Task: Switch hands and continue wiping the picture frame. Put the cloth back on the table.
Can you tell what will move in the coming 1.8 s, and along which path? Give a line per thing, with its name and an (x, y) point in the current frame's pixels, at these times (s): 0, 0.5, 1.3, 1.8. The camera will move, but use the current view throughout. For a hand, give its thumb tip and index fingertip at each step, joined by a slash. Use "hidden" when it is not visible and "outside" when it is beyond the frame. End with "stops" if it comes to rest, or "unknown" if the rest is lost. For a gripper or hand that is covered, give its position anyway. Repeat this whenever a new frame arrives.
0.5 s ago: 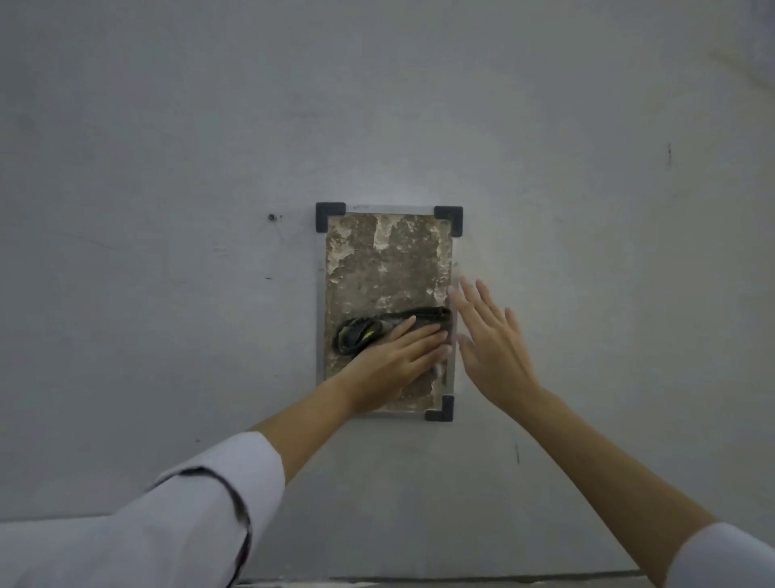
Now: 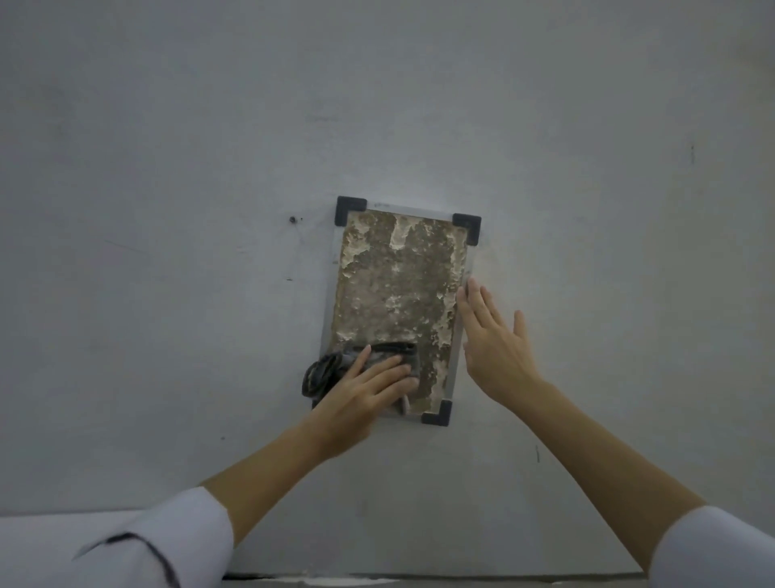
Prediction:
gray and yellow cloth with black trim: (351, 365) (356, 419) (220, 548) (99, 535)
left hand: (371, 394)/(413, 375) (340, 368)/(346, 369) (205, 514)/(205, 517) (48, 535)/(71, 505)
right hand: (475, 338)/(470, 283) (430, 361)/(431, 318) (237, 508)/(235, 517) (150, 498)/(142, 507)

